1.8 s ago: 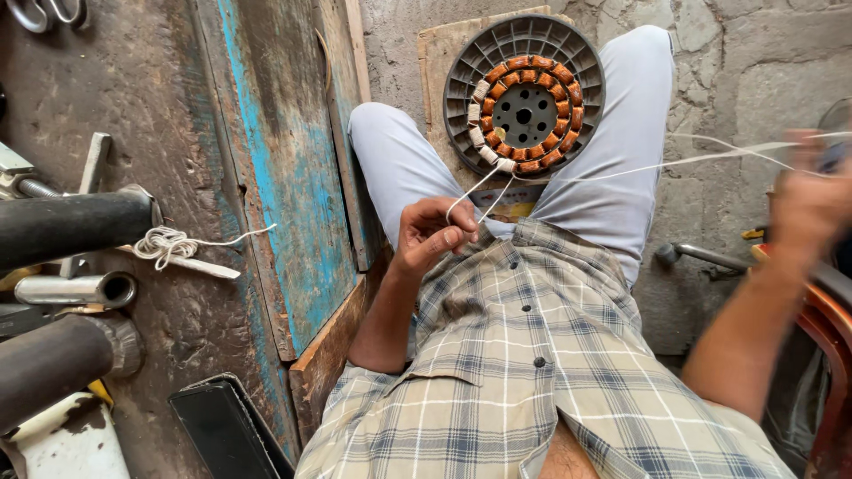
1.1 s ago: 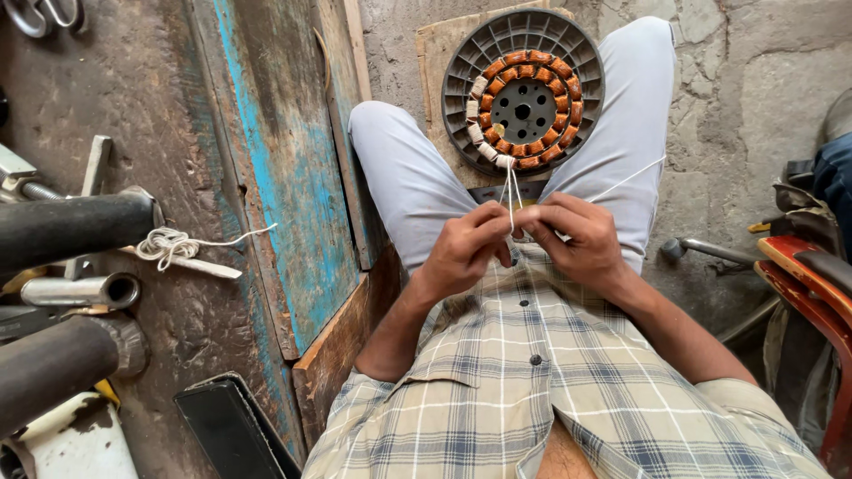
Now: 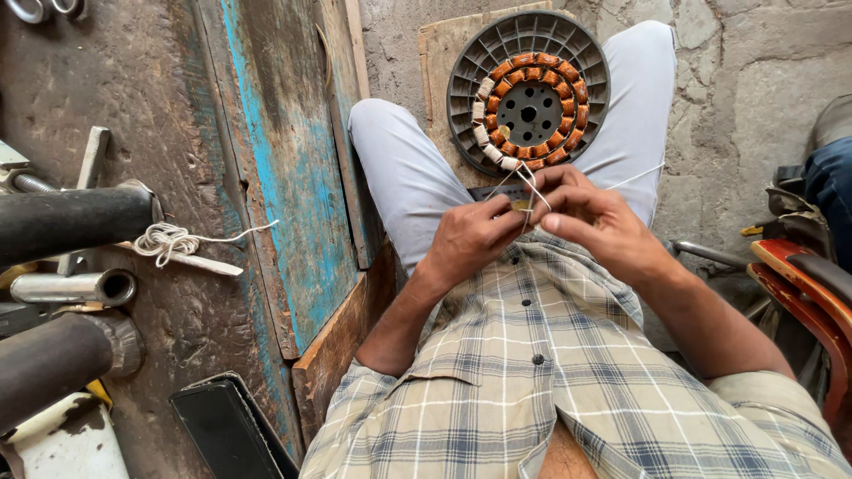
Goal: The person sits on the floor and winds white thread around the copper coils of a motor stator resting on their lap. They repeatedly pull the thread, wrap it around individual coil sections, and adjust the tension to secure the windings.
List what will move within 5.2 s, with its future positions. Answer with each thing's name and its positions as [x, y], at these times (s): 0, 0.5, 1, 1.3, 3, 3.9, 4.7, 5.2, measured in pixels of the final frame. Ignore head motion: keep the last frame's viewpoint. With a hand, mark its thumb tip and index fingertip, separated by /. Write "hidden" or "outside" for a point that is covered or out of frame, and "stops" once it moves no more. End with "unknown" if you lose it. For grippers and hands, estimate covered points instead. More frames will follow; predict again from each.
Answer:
long white thread: [535, 194] [628, 180] [634, 185] [629, 183] [627, 169] [601, 190] [529, 189] [577, 195]
left hand: [528, 231]/[522, 221] [527, 222]/[516, 206] [516, 216]/[514, 184] [515, 219]/[510, 188] [521, 222]/[512, 204] [522, 220]/[513, 206] [523, 227]/[513, 211] [528, 224]/[519, 213]
right hand: [549, 225]/[540, 224] outside unknown

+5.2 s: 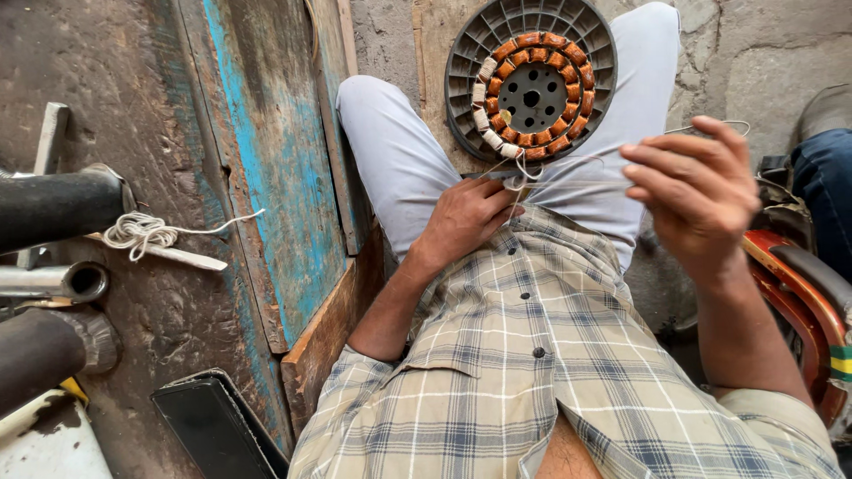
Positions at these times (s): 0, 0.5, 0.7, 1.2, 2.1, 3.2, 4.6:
long white thread: [572, 184] [514, 191] [505, 196] [504, 248] [512, 232] [505, 225] [504, 226]
left hand: [521, 211]/[512, 200] [506, 218]/[512, 210] [497, 223]/[505, 214] [513, 212]/[515, 186] [471, 280]/[477, 281] [489, 177]/[493, 156] [458, 178]/[473, 166]

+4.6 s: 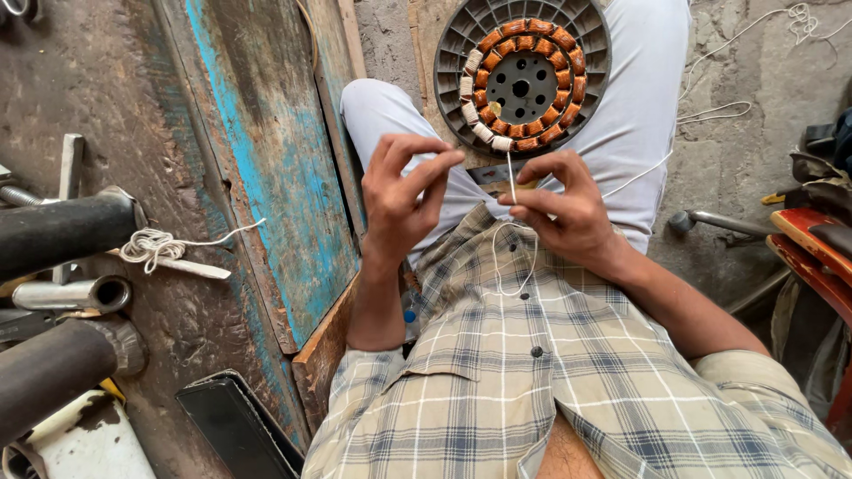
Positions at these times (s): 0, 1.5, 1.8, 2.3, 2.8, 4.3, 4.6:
long white thread: [513, 220] [507, 224] [515, 222] [514, 222] [494, 240] [626, 178] [620, 176]
left hand: [462, 173]/[475, 160] [513, 162]/[511, 149] [505, 155]/[509, 151] [505, 161]/[508, 149] [507, 166]/[515, 152] [525, 213]/[517, 205] [514, 204]/[508, 198]
right hand: [513, 211]/[510, 196] [503, 232]/[502, 225] [519, 222]/[519, 223] [524, 225]/[522, 229] [491, 259]/[491, 250] [796, 161]/[755, 162] [772, 167]/[737, 161]

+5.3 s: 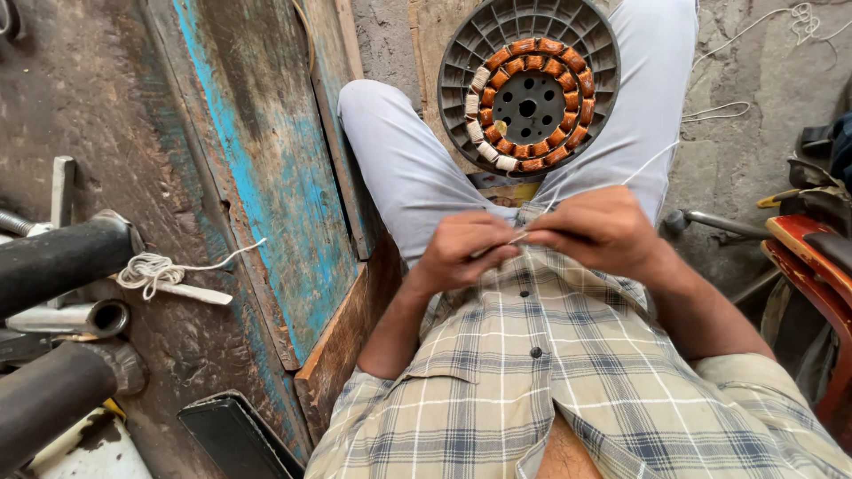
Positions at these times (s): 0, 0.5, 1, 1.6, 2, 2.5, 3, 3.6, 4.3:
long white thread: [532, 226] [559, 166] [512, 145] [508, 154] [505, 178] [510, 216] [416, 148] [416, 149] [452, 164]
left hand: [503, 253]/[508, 224] [515, 220]/[502, 181] [399, 170]/[373, 152] [361, 166]/[350, 152] [409, 185]/[413, 182] [489, 224]/[480, 211] [502, 236]/[506, 208] [489, 219]/[490, 204] [366, 160]/[376, 163]
right hand: [539, 238]/[546, 225] [553, 216]/[563, 199] [622, 165]/[635, 160] [612, 173]/[626, 158] [591, 183]/[605, 167] [543, 223]/[553, 207] [528, 231]/[538, 213] [543, 215]/[554, 199] [595, 178]/[606, 167]

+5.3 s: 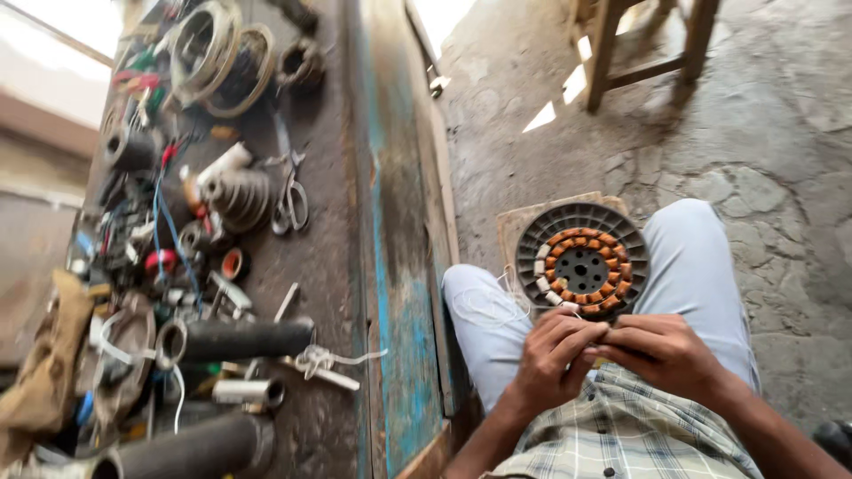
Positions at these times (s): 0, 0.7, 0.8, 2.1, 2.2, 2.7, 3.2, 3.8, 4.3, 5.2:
long white thread: [493, 303] [559, 343] [575, 350] [494, 305] stops
left hand: [597, 351]/[592, 324] [532, 345]/[540, 343] [554, 366]/[563, 359] [587, 360]/[590, 351] [585, 358]/[587, 349] [583, 364]/[583, 361] [586, 342]/[579, 334] [589, 343]/[583, 336] [599, 342]/[591, 320] [601, 336]/[605, 324]
right hand: [604, 352]/[609, 338] [655, 310]/[651, 300] [666, 295]/[665, 282] [600, 350]/[594, 336] [602, 346]/[598, 331] [614, 337]/[614, 326] [634, 336]/[642, 329] [642, 318]/[659, 319] [627, 288]/[626, 280] [605, 299]/[605, 282]

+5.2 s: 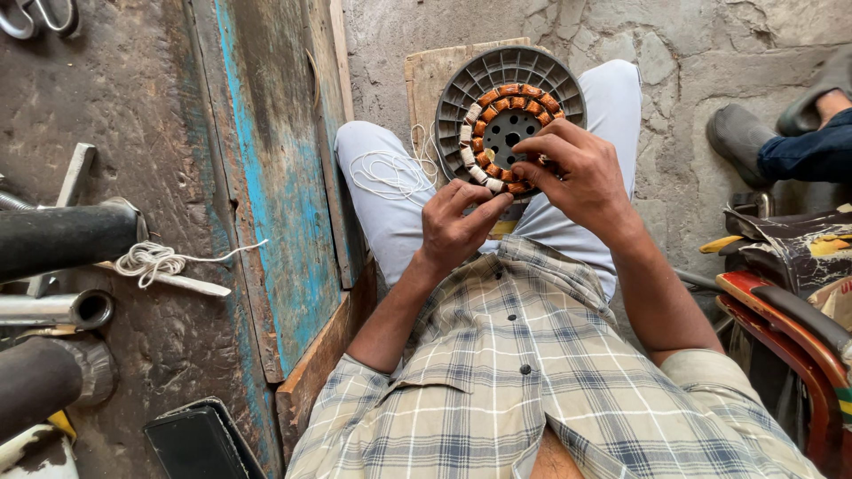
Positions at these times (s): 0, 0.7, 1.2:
left hand: [503, 205]/[511, 195] [522, 210]/[518, 194] [544, 287]/[550, 271]
right hand: [516, 168]/[519, 151] [509, 230]/[522, 220] [530, 274]/[520, 238]

